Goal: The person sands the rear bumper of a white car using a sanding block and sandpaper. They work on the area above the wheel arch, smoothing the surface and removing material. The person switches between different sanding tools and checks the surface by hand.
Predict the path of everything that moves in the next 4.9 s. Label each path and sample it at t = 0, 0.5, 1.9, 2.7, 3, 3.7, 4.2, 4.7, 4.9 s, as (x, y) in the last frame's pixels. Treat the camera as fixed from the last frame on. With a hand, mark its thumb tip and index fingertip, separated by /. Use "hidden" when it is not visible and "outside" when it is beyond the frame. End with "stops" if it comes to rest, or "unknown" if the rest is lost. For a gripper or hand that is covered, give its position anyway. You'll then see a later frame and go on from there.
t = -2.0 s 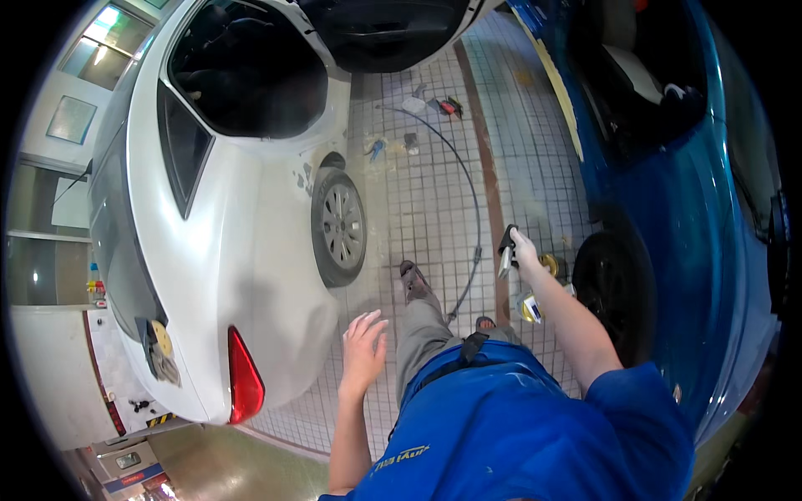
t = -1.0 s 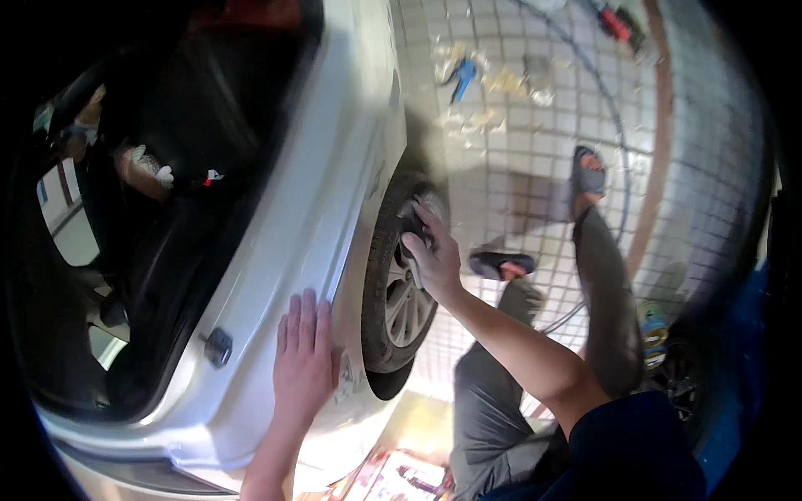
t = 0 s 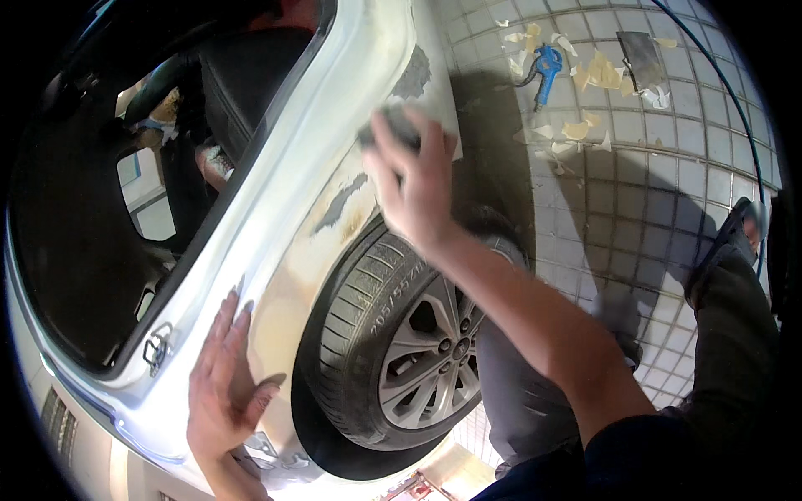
sanding block wrapped in dark sandpaper: (393, 133) (398, 160) (361, 192) (367, 208) (375, 210) (358, 177) (364, 199) (364, 123) (376, 203)
right hand: (365, 164)/(374, 127) (374, 168)/(383, 137) (340, 192)/(362, 146) (347, 213)/(369, 176) (355, 211)/(376, 177) (337, 172)/(359, 143) (349, 198)/(369, 161) (350, 148)/(362, 108) (366, 212)/(375, 168)

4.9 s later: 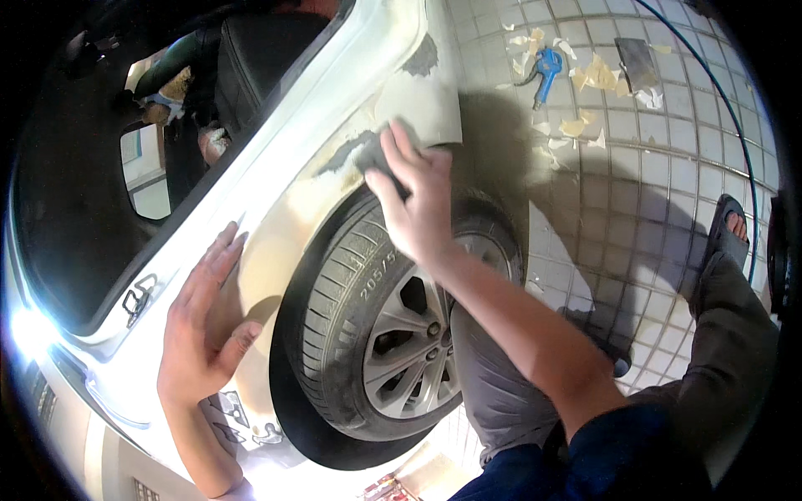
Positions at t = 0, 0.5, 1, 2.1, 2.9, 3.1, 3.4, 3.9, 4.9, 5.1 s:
sanding block wrapped in dark sandpaper: (381, 162) (387, 159) (374, 114) (381, 144) (380, 181) (378, 96) (381, 112) (379, 132) (440, 141) (438, 144)
right hand: (370, 168)/(383, 128) (373, 162)/(387, 125) (363, 115)/(378, 94) (361, 137)/(378, 110) (363, 160)/(381, 137) (362, 89)/(373, 77) (357, 106)/(370, 95) (366, 115)/(382, 91) (427, 122)/(459, 98) (425, 131)/(454, 102)

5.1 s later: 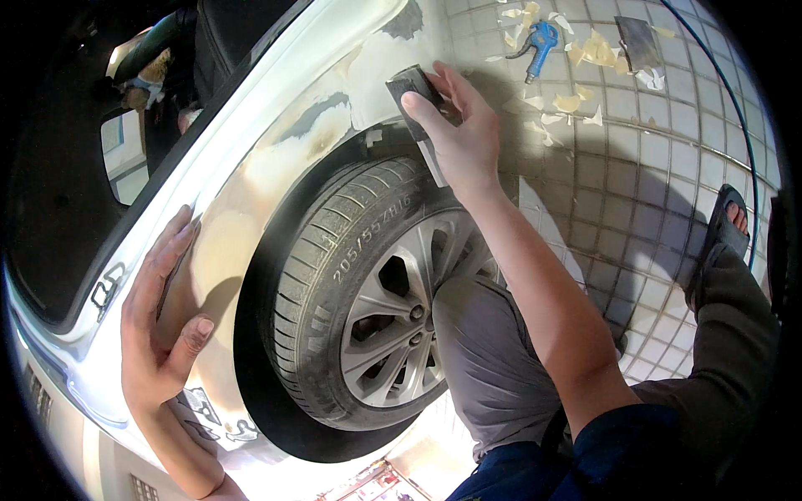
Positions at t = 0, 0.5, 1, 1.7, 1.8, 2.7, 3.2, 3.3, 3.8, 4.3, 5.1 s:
sanding block wrapped in dark sandpaper: (419, 114) (369, 132) (379, 115) (367, 76) (382, 30) (357, 104) (359, 51) (351, 123) (370, 76) (380, 77) (371, 110)
left hand: (212, 328)/(189, 231) (214, 328)/(190, 231) (216, 320)/(199, 232) (221, 316)/(199, 221) (225, 314)/(204, 218) (192, 310)/(185, 216) (204, 306)/(200, 220) (205, 307)/(200, 222) (218, 305)/(203, 215) (209, 303)/(204, 217) (212, 307)/(202, 219)
right hand: (404, 99)/(437, 69) (338, 154)/(371, 103) (358, 111)/(379, 83) (349, 78)/(368, 47) (356, 46)/(376, 17) (335, 102)/(357, 68) (339, 75)/(350, 42) (338, 115)/(348, 77) (358, 88)/(365, 58) (359, 75)/(375, 48) (356, 101)/(372, 69)

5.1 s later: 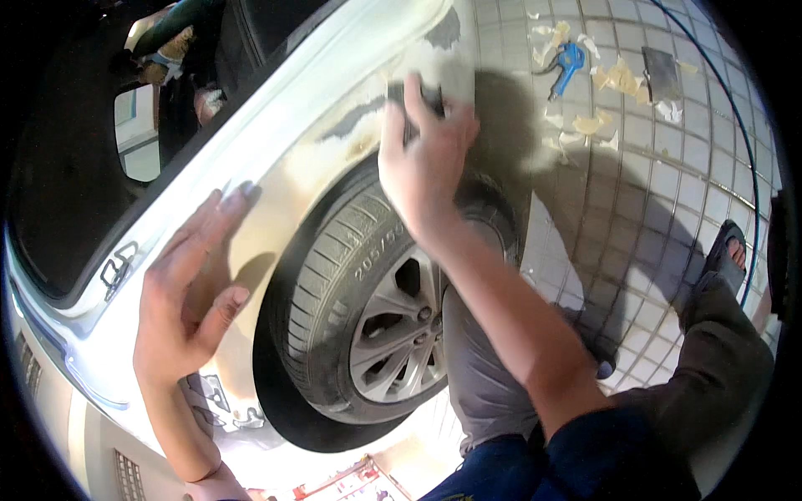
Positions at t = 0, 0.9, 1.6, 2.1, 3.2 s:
sanding block wrapped in dark sandpaper: (414, 110) (409, 97) (372, 108) (388, 121) (391, 109)
right hand: (401, 100)/(419, 70) (393, 85)/(406, 62) (364, 115)/(369, 78) (369, 124)/(376, 87) (375, 118)/(379, 79)

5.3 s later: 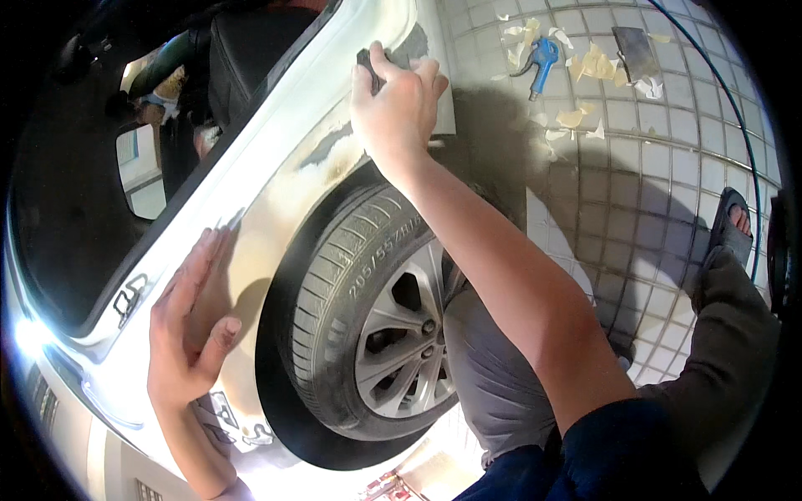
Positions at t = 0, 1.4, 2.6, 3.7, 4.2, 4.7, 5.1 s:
sanding block wrapped in dark sandpaper: (380, 70) (377, 133) (384, 104) (384, 128) (373, 107) (439, 141) (439, 144)
left hand: (235, 329)/(209, 243) (231, 324)/(214, 246) (233, 325)/(222, 243) (232, 331)/(214, 247) (279, 278)/(281, 210) (315, 219)/(347, 136) (319, 214)/(355, 131)
right hand: (357, 85)/(367, 66) (353, 127)/(360, 96) (362, 112)/(364, 85) (356, 132)/(354, 104) (351, 133)/(342, 93) (456, 104)/(455, 101) (452, 109)/(451, 108)

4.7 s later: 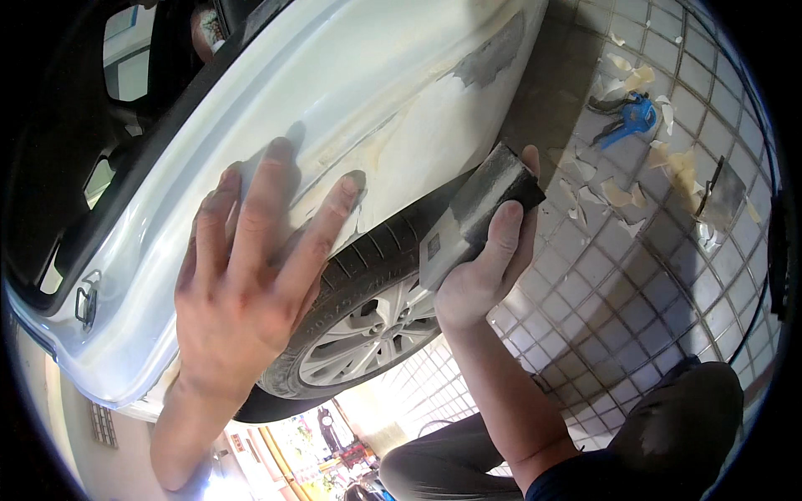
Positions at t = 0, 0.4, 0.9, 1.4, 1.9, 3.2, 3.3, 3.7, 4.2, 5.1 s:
sanding block wrapped in dark sandpaper: (476, 215) (473, 218) (485, 216) (480, 217) (480, 202) (524, 188) (527, 186) (528, 169) (572, 105) (596, 141)
left hand: (289, 257)/(353, 183) (294, 254)/(368, 174) (355, 296)/(359, 215) (387, 290)/(370, 187) (389, 284)/(364, 189) (411, 253)/(398, 204) (421, 244)/(415, 195) (443, 250)/(454, 202) (338, 333)/(345, 304) (233, 356)/(188, 268)
right hand: (527, 200)/(524, 151) (518, 203)/(513, 156) (558, 206)/(515, 164) (537, 203)/(504, 155) (537, 183)/(508, 136) (604, 174)/(547, 137) (610, 174)/(548, 130) (603, 170)/(576, 115) (614, 129)/(624, 61) (559, 173)/(577, 157)

